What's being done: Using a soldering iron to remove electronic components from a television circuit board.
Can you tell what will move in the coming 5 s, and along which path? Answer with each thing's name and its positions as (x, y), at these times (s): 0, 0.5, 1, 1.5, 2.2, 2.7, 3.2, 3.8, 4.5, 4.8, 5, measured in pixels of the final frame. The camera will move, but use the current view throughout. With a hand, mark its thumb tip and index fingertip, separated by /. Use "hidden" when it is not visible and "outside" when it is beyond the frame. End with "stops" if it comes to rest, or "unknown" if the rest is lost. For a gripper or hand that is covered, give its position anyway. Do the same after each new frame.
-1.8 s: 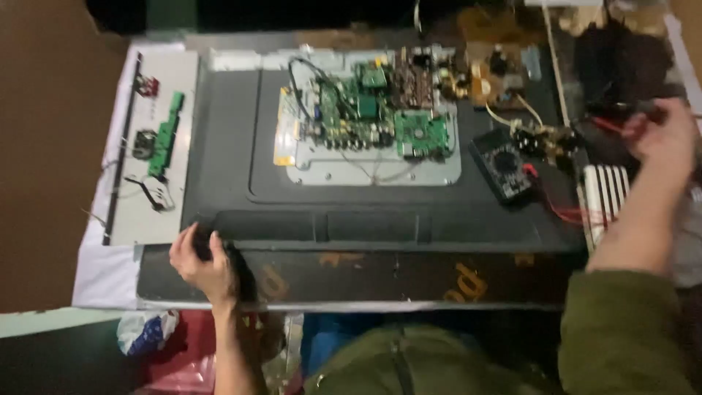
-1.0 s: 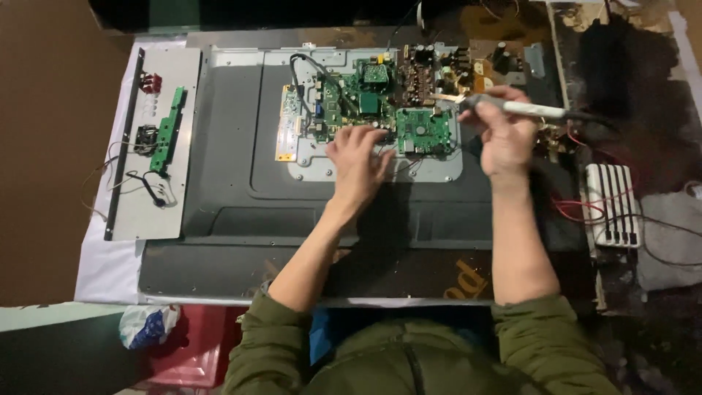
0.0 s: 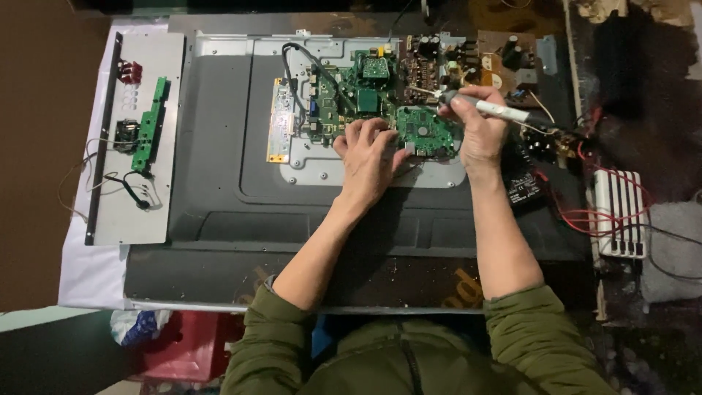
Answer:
white and grey soldering iron: (478, 105) (449, 79) (426, 89) (447, 89) (411, 91) (437, 95) (426, 111) (491, 127) (486, 127) (490, 127) (499, 125)
left hand: (405, 153)/(396, 137) (341, 50)/(334, 46) (364, 77)/(351, 73) (327, 88)/(313, 73) (337, 129)/(315, 105) (336, 126)/(319, 106) (343, 137)/(340, 134) (388, 151)/(380, 147) stops
right hand: (452, 97)/(464, 90) (422, 73)/(423, 67) (402, 86)/(403, 77) (428, 84)/(428, 79) (385, 84)/(388, 77) (412, 86)/(413, 89) (395, 111)/(396, 109) (463, 119)/(459, 120) (456, 121)/(455, 121) (463, 120)/(462, 120) (474, 115)/(473, 113)

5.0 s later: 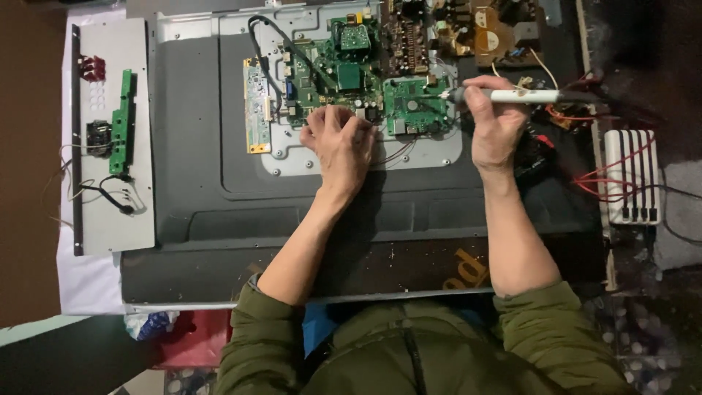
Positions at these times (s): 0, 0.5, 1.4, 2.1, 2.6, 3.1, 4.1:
white and grey soldering iron: (494, 95) (459, 160) (463, 146) (465, 144) (467, 142) (467, 142) (478, 126)
right hand: (465, 86)/(464, 84) (431, 142)/(438, 133) (435, 129)/(443, 126) (439, 129)/(446, 128) (440, 127)/(448, 126) (439, 128)/(445, 126) (453, 113)/(453, 114)

